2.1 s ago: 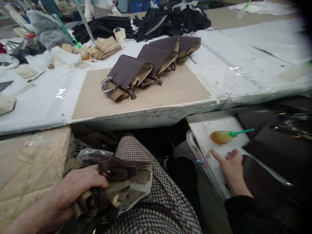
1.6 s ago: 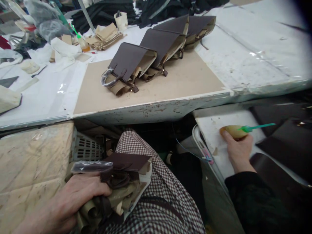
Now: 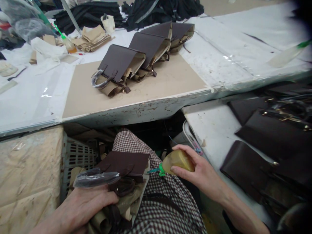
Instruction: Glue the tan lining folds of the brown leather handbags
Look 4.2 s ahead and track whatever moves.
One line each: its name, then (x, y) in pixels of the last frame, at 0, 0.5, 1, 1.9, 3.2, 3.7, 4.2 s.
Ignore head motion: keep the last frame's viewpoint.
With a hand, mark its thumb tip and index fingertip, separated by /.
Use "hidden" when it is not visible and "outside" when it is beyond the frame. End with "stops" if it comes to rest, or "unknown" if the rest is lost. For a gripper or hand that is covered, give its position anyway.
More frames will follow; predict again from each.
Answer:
brown leather handbag with tan lining: (117, 183) (117, 184) (118, 183) (117, 183) (83, 160) (40, 96) (42, 98)
small glue squeeze bottle: (177, 162) (174, 162) (176, 169) (177, 190) hidden hidden (259, 166)
green nozzle cap: (159, 170) (158, 171) (160, 178) (157, 202) hidden hidden (266, 147)
left hand: (90, 208)/(116, 203) (95, 206)/(114, 202) (105, 208)/(117, 200) (102, 202)/(116, 197) (40, 165)/(44, 154) (20, 102)/(6, 101) (104, 152)/(98, 144)
right hand: (172, 165)/(173, 150) (168, 164)/(169, 152) (172, 164)/(173, 158) (175, 183)/(169, 174) unknown

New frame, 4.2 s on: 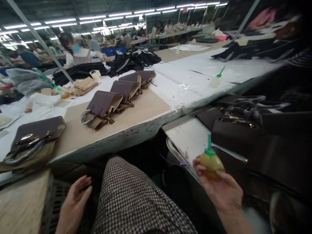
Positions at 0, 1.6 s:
left hand: (90, 186)/(85, 178) (142, 182)/(143, 178)

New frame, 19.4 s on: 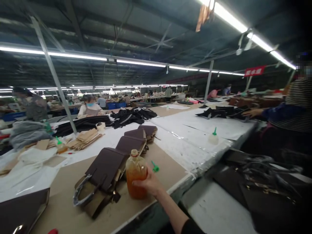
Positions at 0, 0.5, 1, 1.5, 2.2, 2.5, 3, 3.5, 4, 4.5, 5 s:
large plastic bottle of amber glue: (137, 175) (159, 223) outside outside outside outside outside outside outside outside outside
right hand: (134, 184)/(137, 165) outside/(154, 204) outside outside outside outside outside outside outside outside outside

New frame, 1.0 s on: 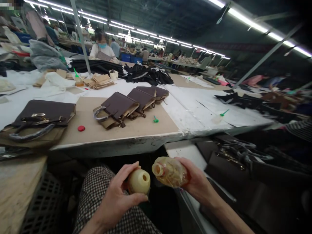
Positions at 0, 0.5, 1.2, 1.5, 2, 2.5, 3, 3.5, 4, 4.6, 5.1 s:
small glue squeeze bottle: (138, 183) (146, 186) (145, 186) (143, 187) (143, 188) (142, 187) stops
large plastic bottle of amber glue: (172, 172) (185, 178) (192, 177) (192, 177) (194, 176) (196, 173) (199, 171) (203, 168) (204, 166) (202, 166) (200, 166)
left hand: (145, 195)/(141, 166) (154, 200)/(151, 175) (152, 201)/(149, 176) (152, 203)/(148, 177) (152, 205)/(147, 177) (151, 205)/(145, 176) (151, 205)/(146, 177) (151, 204)/(146, 176) (150, 203)/(144, 176) stops
right hand: (173, 178)/(173, 162) (197, 176)/(187, 167) (207, 178)/(190, 165) (207, 179)/(189, 164) (207, 178)/(190, 164) (210, 176)/(194, 163) (211, 175)/(195, 161) (211, 171)/(191, 157) (215, 171)/(192, 160) (215, 170)/(189, 159) (212, 171)/(187, 160)

